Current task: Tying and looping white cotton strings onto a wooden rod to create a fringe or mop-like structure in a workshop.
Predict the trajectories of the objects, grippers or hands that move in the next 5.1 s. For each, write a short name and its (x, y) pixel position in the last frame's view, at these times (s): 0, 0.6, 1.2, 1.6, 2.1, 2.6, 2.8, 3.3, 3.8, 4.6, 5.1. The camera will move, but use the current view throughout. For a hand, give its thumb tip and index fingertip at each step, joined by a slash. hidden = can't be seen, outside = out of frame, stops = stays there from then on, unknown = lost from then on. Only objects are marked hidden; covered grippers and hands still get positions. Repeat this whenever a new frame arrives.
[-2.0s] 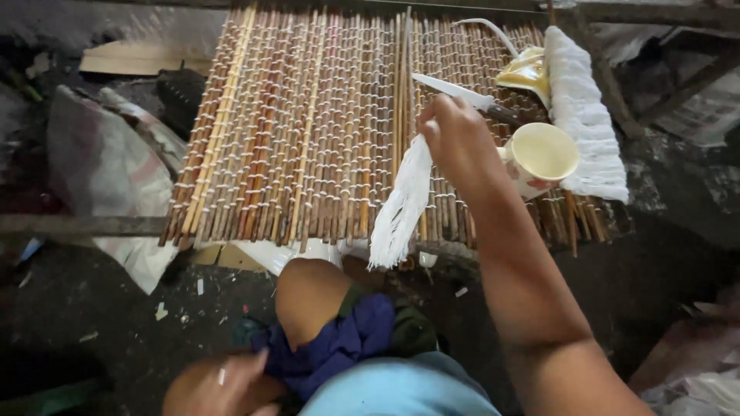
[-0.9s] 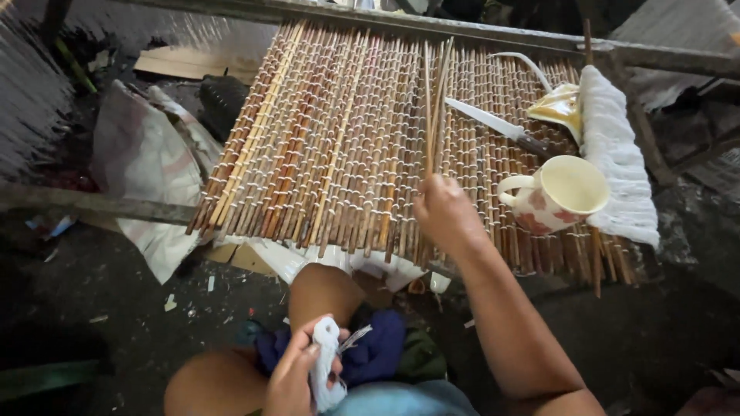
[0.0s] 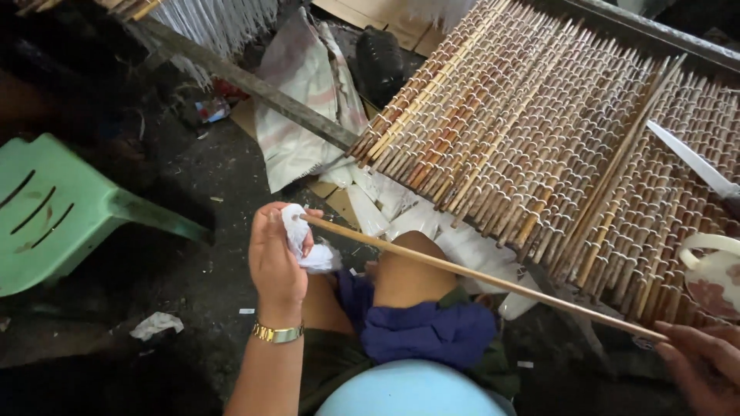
bundle of white cotton strings: (303, 240) (306, 232) (333, 244) (365, 331) (430, 330) (460, 303) (460, 285) (455, 291) (454, 294) (464, 298) (458, 306)
thin wooden rod: (483, 277) (475, 289) (391, 264) (320, 364) (477, 357) (348, 268) (349, 242) (335, 251) (355, 251) (378, 253) (361, 245)
left hand: (273, 212)/(293, 214) (294, 227)/(298, 203) (331, 241)/(341, 227) (354, 274)/(374, 306) (344, 314)/(379, 312) (438, 299)/(444, 288) (438, 302)/(439, 289) (429, 299)/(439, 291) (403, 287)/(408, 283) (435, 290)/(439, 275) (381, 266)/(395, 307)
right hand: (662, 348)/(666, 326) (626, 349)/(618, 334) (540, 346)/(527, 325) (431, 384)/(400, 348) (429, 363)/(432, 321) (490, 298)/(474, 287) (471, 287)/(473, 276) (451, 291)/(468, 282) (458, 287)/(477, 282) (487, 293)/(490, 284) (497, 294)/(459, 275)

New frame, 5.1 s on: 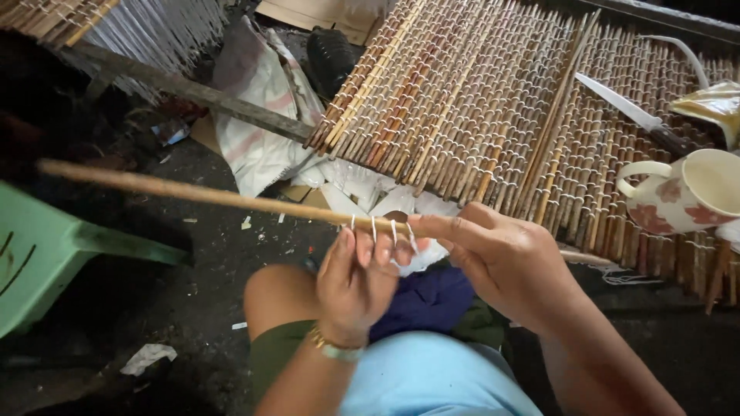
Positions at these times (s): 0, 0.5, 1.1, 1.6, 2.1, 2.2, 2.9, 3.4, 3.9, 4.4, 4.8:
bundle of white cotton strings: (423, 255) (485, 258) (558, 229) (467, 243) (458, 247) (442, 251) (434, 254) (451, 242) (435, 253) (435, 242) (454, 245)
thin wooden rod: (324, 215) (394, 208) (457, 130) (368, 187) (289, 192) (290, 195) (272, 192) (269, 186) (270, 195) (263, 183) (272, 197)
left hand: (347, 233)/(367, 268) (257, 218)/(273, 203) (297, 225)/(322, 247) (421, 214)/(439, 197) (442, 242)/(444, 237) (421, 235)/(430, 234) (386, 231)/(405, 225) (426, 235)/(421, 215) (419, 235)/(436, 234) (402, 232)/(405, 232) (370, 223)/(381, 221)
right hand: (455, 237)/(419, 226) (539, 246)/(536, 239) (615, 200)/(611, 198) (504, 213)/(495, 208) (481, 227)/(476, 217) (491, 224)/(473, 214) (460, 223)/(473, 221) (470, 224)/(470, 218) (461, 223)/(450, 215) (458, 222)/(465, 219) (475, 218)/(478, 220)

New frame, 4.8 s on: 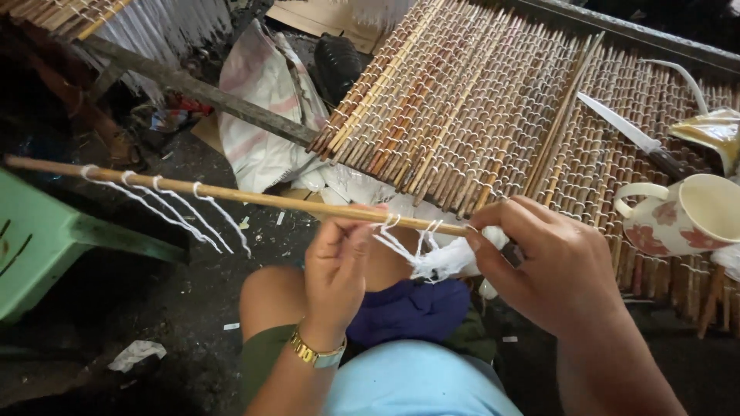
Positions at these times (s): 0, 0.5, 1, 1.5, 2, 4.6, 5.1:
bundle of white cotton strings: (451, 258) (438, 251) (436, 243) (488, 236) (524, 231) hidden hidden
thin wooden rod: (272, 201) (237, 187) (315, 178) (353, 167) (392, 156) hidden hidden
left hand: (369, 231)/(379, 229) (350, 221)/(366, 246) (243, 209)/(253, 193) (299, 238)/(314, 242) (220, 161)/(213, 121) (468, 227)/(475, 209) (466, 240)/(466, 224)
right hand: (473, 232)/(477, 234) (455, 233)/(452, 226) (498, 213)/(496, 209) unknown

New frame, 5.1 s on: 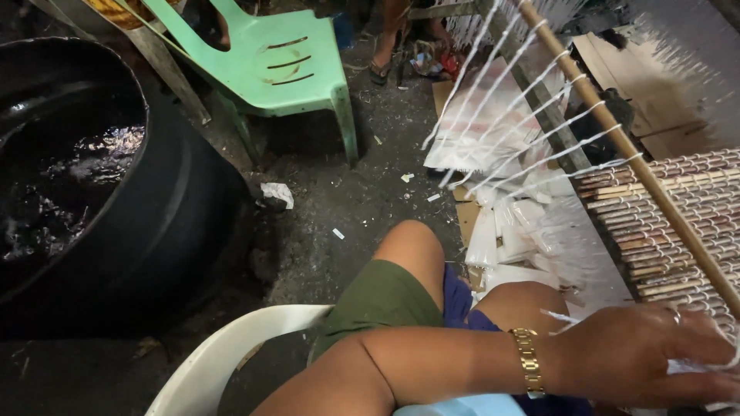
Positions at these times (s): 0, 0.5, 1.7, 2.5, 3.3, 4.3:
bundle of white cotton strings: hidden (703, 397) (692, 370) (711, 381) hidden outside
thin wooden rod: hidden (595, 196) (568, 152) (566, 136) hidden (573, 155)
left hand: (721, 391)/(719, 376) (706, 380)/(704, 371) (663, 308)/(660, 305) (643, 261)/(648, 292) (510, 255)/(512, 275) (696, 349)/(700, 343)

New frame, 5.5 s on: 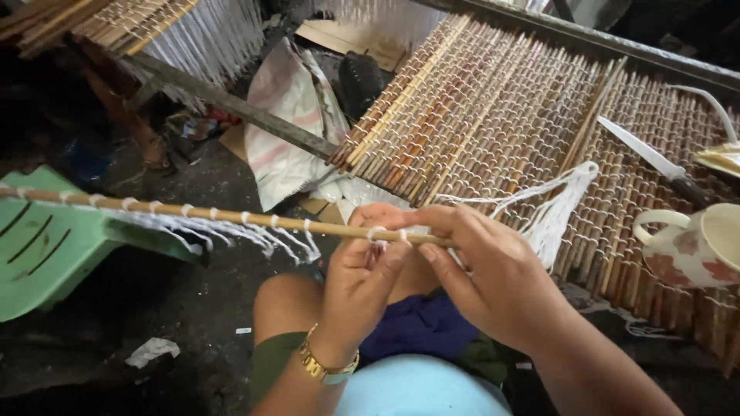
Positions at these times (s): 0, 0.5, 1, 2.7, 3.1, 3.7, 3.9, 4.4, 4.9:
thin wooden rod: (237, 217) (232, 207) (236, 188) outside (287, 6) (363, 58) (369, 67) (403, 75) (417, 70)
left hand: (399, 241)/(408, 222) (391, 251)/(389, 234) (371, 243)/(392, 257) outside outside (287, 115)/(293, 113) (301, 120)/(303, 123) (348, 145)/(340, 125) (425, 174)/(431, 159)
right hand: (427, 250)/(411, 221) (441, 247)/(431, 229) (437, 232)/(463, 234) (692, 208)/(679, 203) (658, 221)/(686, 211) (626, 225)/(649, 191) (627, 210)/(652, 174) (600, 173)/(588, 151) (605, 158)/(592, 151)

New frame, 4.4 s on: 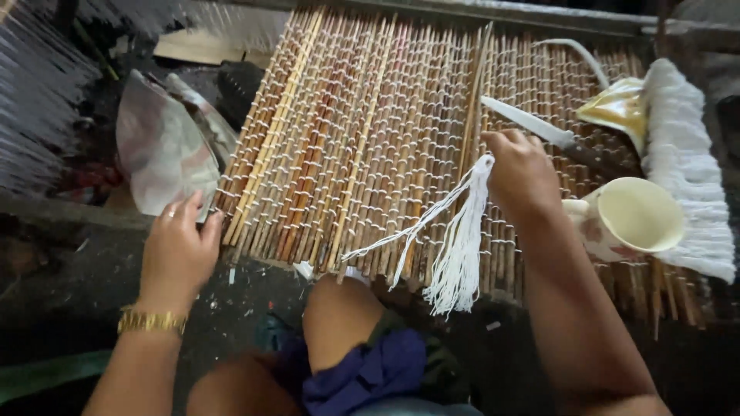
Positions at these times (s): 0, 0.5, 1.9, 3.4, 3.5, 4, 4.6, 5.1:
bundle of white cotton strings: (465, 233) (463, 238) (219, 345) (162, 379) (242, 368) outside (322, 386) (337, 366)
thin wooden rod: (254, 113) (240, 141) hidden hidden hidden hidden hidden hidden
thin wooden rod: hidden hidden hidden (327, 314) (298, 345) (345, 378) (278, 344) (233, 363)
left hand: (220, 217)/(201, 195) (300, 261)/(305, 234) (199, 352)/(208, 312) (126, 385)/(145, 377) (236, 368)/(245, 355) (207, 396)/(221, 377) (256, 383)/(280, 365) (313, 396)/(322, 377)
right hand: (498, 160)/(480, 139) (495, 160)/(481, 153) (499, 261)/(479, 228) (486, 326)/(465, 308) (439, 349)/(420, 330) (353, 398)/(345, 384) (354, 343)/(350, 332) (329, 362)/(346, 334)

